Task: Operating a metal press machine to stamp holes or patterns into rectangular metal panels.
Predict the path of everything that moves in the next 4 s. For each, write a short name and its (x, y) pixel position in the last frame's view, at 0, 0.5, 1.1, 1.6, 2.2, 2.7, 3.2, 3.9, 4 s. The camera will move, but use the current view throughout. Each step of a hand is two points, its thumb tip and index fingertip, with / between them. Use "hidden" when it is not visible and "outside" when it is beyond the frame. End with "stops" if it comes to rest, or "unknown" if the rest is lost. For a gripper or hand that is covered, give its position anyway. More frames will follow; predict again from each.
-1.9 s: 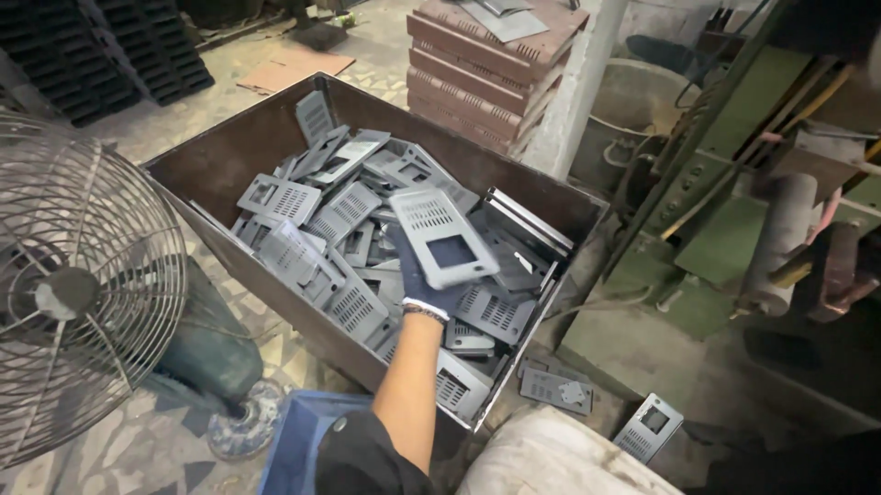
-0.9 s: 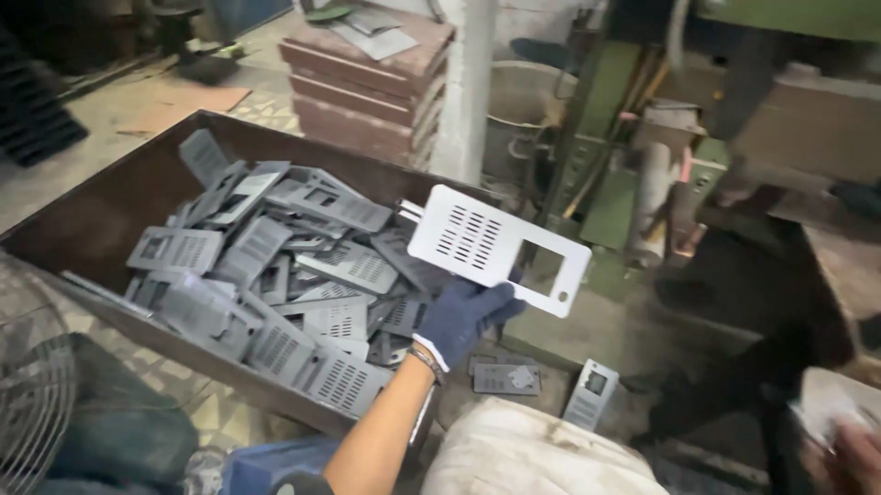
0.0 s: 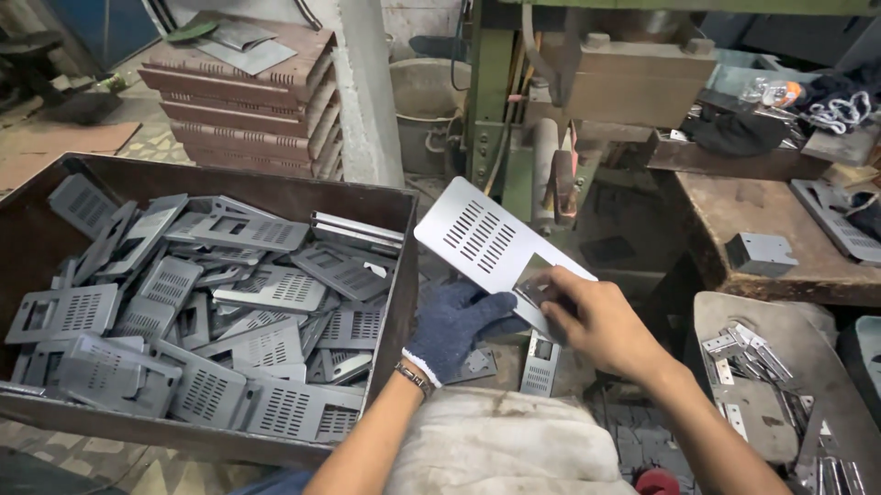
gray vented metal panel: (502, 253) (498, 247) (509, 240) (515, 234) (524, 213) (537, 162) (531, 164) (550, 170) (545, 172)
small metal hinge: (530, 292) (535, 281) (547, 267) (552, 265) (560, 243) (574, 182) (579, 184) (584, 187) (588, 187)
left hand: (508, 305)/(512, 293) (504, 287)/(511, 273) (498, 267)/(510, 262) (503, 264)/(516, 265) (512, 240)/(521, 232) (531, 180)/(529, 174) (532, 180)/(531, 179) (504, 171)/(506, 172) (506, 169)/(509, 169)
right hand: (544, 307)/(537, 284) (565, 293)/(570, 267) (593, 292)/(587, 284) (601, 284)/(593, 275) (611, 260)/(603, 256) (621, 189)/(616, 192) (619, 188)/(611, 190) (632, 195)/(629, 198) (636, 196)/(631, 198)

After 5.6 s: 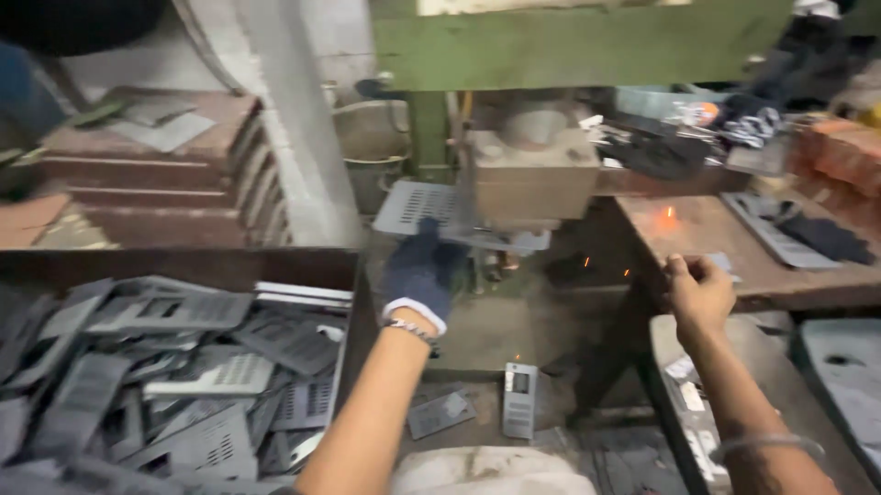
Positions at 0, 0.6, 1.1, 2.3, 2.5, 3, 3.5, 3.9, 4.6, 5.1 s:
gray vented metal panel: (457, 220) (467, 347) (474, 446) (475, 368) stops
small gray cover plate: (719, 264) (719, 259) (595, 286) (450, 435) (448, 432) stops
right hand: (672, 255)/(670, 265) (695, 275)/(746, 267) (610, 303)/(635, 281) (509, 377)/(513, 369) (505, 381)/(514, 369) stops

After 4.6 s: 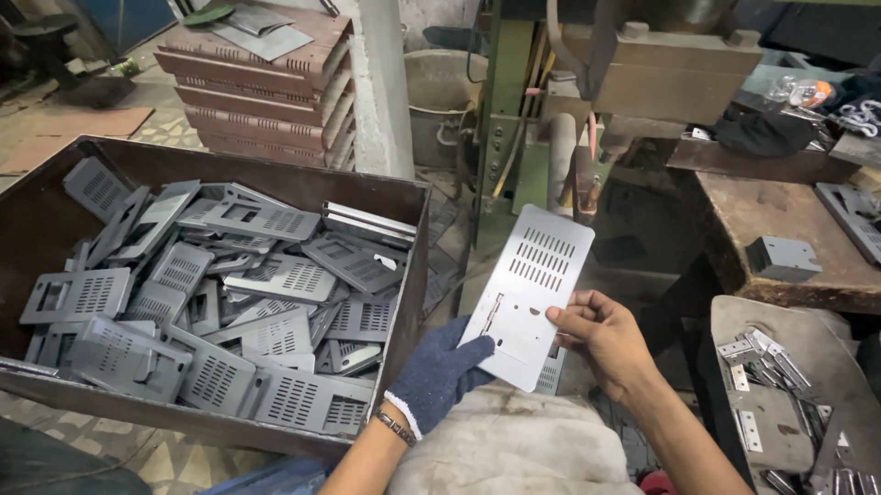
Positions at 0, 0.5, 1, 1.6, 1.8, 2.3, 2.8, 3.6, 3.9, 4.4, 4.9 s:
gray vented metal panel: (527, 297) (528, 297) (529, 298) (530, 299) (530, 302) (551, 311) (572, 318) (571, 315) (589, 313) (616, 198) (597, 192)
small metal hinge: (491, 313) (491, 314) (492, 313) (494, 315) (493, 316) (514, 320) (533, 327) (532, 323) (550, 319) (576, 196) (568, 195)
small gray cover plate: (522, 325) (523, 325) (524, 325) (525, 327) (524, 328) (544, 334) (564, 344) (563, 341) (580, 337) (615, 208) (604, 203)
left hand: (489, 339)/(500, 327) (489, 340)/(500, 327) (492, 340)/(502, 328) (485, 337)/(500, 328) (474, 337)/(498, 326) (512, 346)/(521, 334) (532, 351)/(542, 336) (532, 348)/(542, 333) (550, 341)/(560, 334) (588, 218)/(593, 217) (575, 210)/(578, 206)
right hand: (554, 314)/(564, 308) (553, 313)/(562, 306) (555, 313)/(562, 307) (553, 313)/(561, 306) (553, 314)/(562, 307) (575, 327)/(582, 320) (598, 336)/(602, 328) (597, 332)/(602, 325) (617, 330)/(624, 325) (648, 196)/(655, 195) (636, 181)/(634, 177)

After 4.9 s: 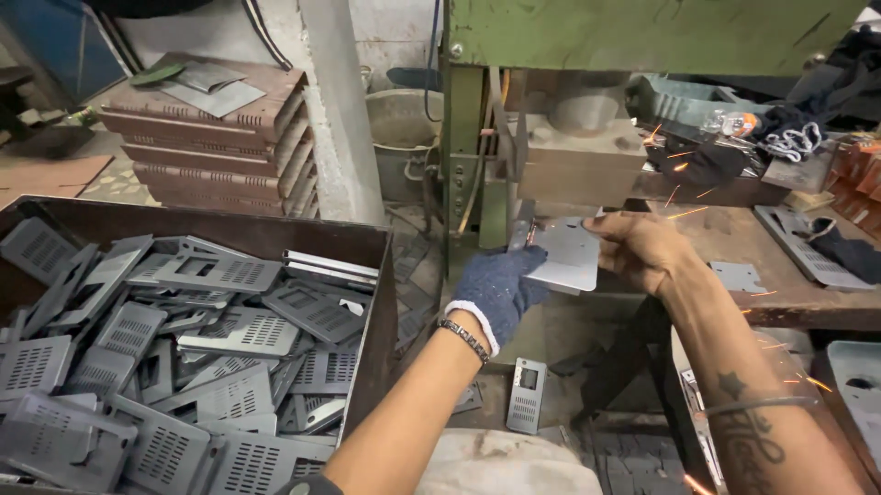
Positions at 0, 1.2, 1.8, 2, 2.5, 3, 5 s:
gray vented metal panel: (557, 231) (567, 227) (570, 221) (567, 223) (576, 218) (631, 268) hidden
small metal hinge: (530, 235) hidden hidden hidden (543, 221) (568, 284) hidden
small gray cover plate: (566, 242) (571, 238) (574, 232) (574, 234) (578, 230) (600, 308) hidden
gray vented metal panel: (314, 309) (314, 309) (314, 309) (314, 309) (314, 309) (314, 309) (296, 334)
left hand: (537, 251)/(540, 247) (536, 246)/(540, 244) (535, 239)/(540, 235) (535, 237)/(540, 234) (523, 241)/(533, 236) (530, 312)/(540, 288) (311, 358)/(307, 357)
right hand: (595, 218)/(593, 214) (602, 215)/(598, 210) (612, 206)/(607, 201) (613, 205)/(605, 198) (616, 204)/(625, 203) (643, 303)/(657, 293) unknown

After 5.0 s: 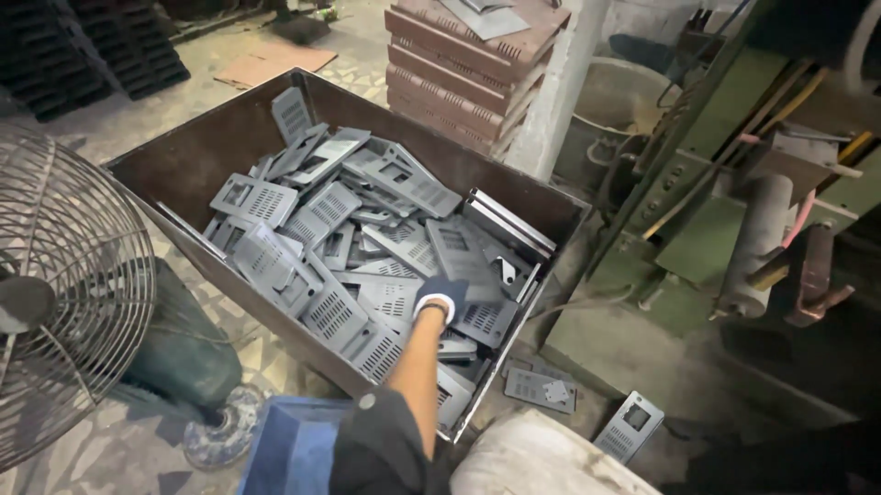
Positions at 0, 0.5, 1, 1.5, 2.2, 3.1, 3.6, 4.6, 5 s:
gray vented metal panel: (461, 257) (445, 302) (508, 219) (735, 381) (770, 341) (743, 301) (757, 309) (818, 215) (796, 227)
small metal hinge: hidden hidden hidden (759, 354) (807, 357) (757, 350) (775, 358) (846, 250) (820, 257)
left hand: (460, 283)/(455, 281) (419, 340)/(405, 333) (467, 244)/(479, 235) (663, 337)/(658, 352) (641, 257)/(666, 275) (699, 323)/(705, 312) (714, 335)/(718, 325) (789, 223)/(784, 222) (767, 235)/(760, 227)

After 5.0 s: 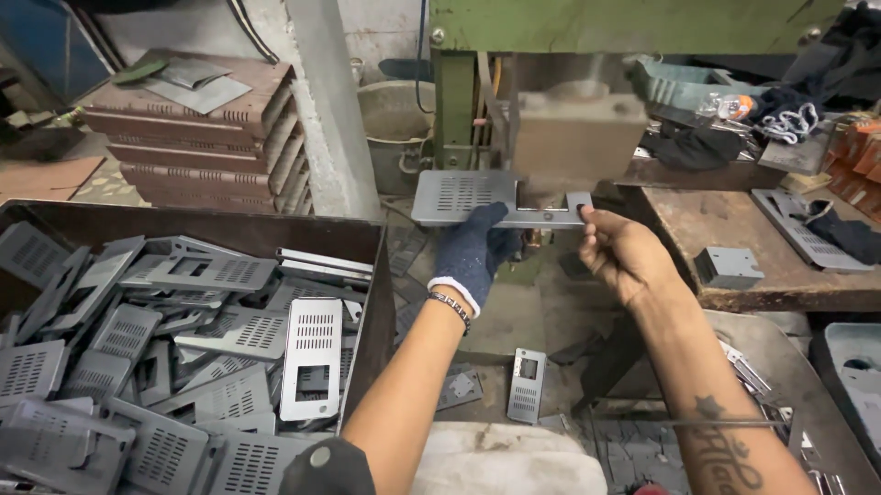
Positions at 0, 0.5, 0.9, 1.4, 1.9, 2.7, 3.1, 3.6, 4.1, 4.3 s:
gray vented metal panel: (502, 199) (505, 201) (513, 200) (516, 199) (503, 193) (488, 196) (481, 200) (497, 455) (507, 378) (512, 337)
small metal hinge: (541, 209) (554, 211) (551, 211) (563, 212) (542, 209) hidden hidden hidden hidden (490, 359)
small gray cover plate: (734, 263) (734, 263) (734, 263) (734, 263) (734, 263) (734, 263) (734, 263) (741, 264) (670, 249) (542, 324)
left hand: (496, 210)/(492, 205) (460, 211)/(459, 206) (461, 204)/(464, 204) (470, 201)/(470, 200) (453, 193)/(460, 188) (443, 198)/(452, 194) (457, 220)/(459, 217) (396, 415)/(402, 408) unknown
right hand: (592, 214)/(586, 216) (596, 211)/(596, 221) (599, 219)/(596, 221) (607, 218)/(605, 222) (590, 220)/(592, 225) (571, 213)/(579, 227) (700, 238)/(683, 254) (716, 276)/(775, 277) (659, 272)/(700, 250) (549, 345)/(577, 291)

